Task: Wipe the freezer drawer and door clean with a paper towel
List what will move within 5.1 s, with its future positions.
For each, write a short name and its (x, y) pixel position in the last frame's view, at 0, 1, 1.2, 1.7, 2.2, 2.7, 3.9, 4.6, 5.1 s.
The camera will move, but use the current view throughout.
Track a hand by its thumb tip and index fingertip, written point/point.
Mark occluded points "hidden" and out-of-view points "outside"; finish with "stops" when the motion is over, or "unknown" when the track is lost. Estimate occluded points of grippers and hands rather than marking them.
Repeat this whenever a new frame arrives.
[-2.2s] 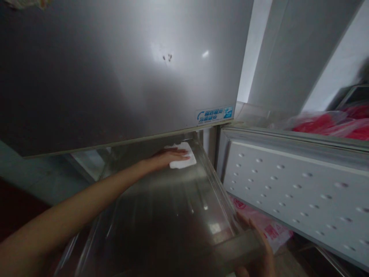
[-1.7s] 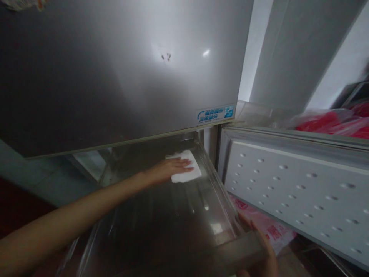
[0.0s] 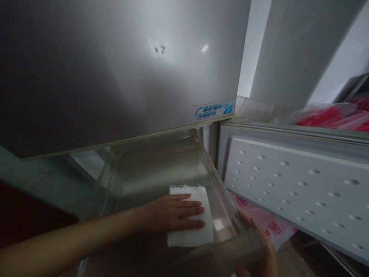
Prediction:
white folded paper towel: (190, 216) (182, 156) (186, 182) (188, 196) (181, 148) (194, 215) (192, 204) (182, 147) (190, 201)
left hand: (186, 224)/(202, 224) (177, 162)/(189, 158) (181, 188)/(196, 188) (184, 203)/(199, 206) (176, 153)/(187, 150) (189, 225)/(206, 222) (188, 212)/(204, 210) (177, 150)/(188, 149) (186, 210)/(201, 208)

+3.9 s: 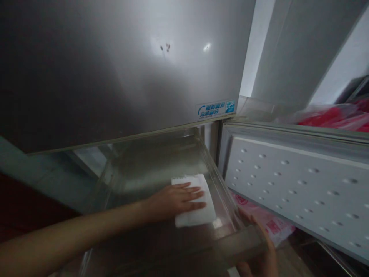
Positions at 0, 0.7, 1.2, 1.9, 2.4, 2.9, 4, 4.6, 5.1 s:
white folded paper towel: (193, 201) (183, 145) (191, 198) (173, 194) (170, 147) (177, 210) (171, 152) (177, 214) (173, 152)
left hand: (189, 208)/(205, 207) (178, 149)/(189, 147) (187, 206)/(202, 204) (168, 198)/(184, 204) (166, 151)/(177, 150) (172, 215)/(190, 218) (166, 156)/(179, 153) (173, 226)/(190, 234) (170, 156)/(181, 156)
right hand: (237, 261)/(253, 221) (240, 259)/(251, 218) (236, 258)/(250, 219) (237, 250)/(253, 217) (241, 245)/(256, 213) (238, 246)/(256, 214) (240, 247)/(255, 213) (240, 245)/(255, 212) (244, 249)/(255, 214)

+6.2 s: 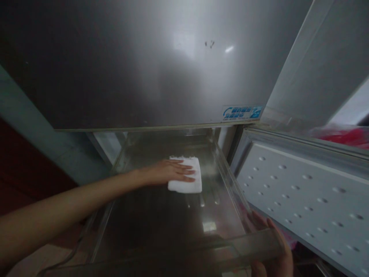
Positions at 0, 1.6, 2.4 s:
white folded paper towel: (185, 175) (184, 145) (190, 213)
left hand: (181, 179)/(195, 183) (179, 147)/(190, 149) (185, 223)/(203, 228)

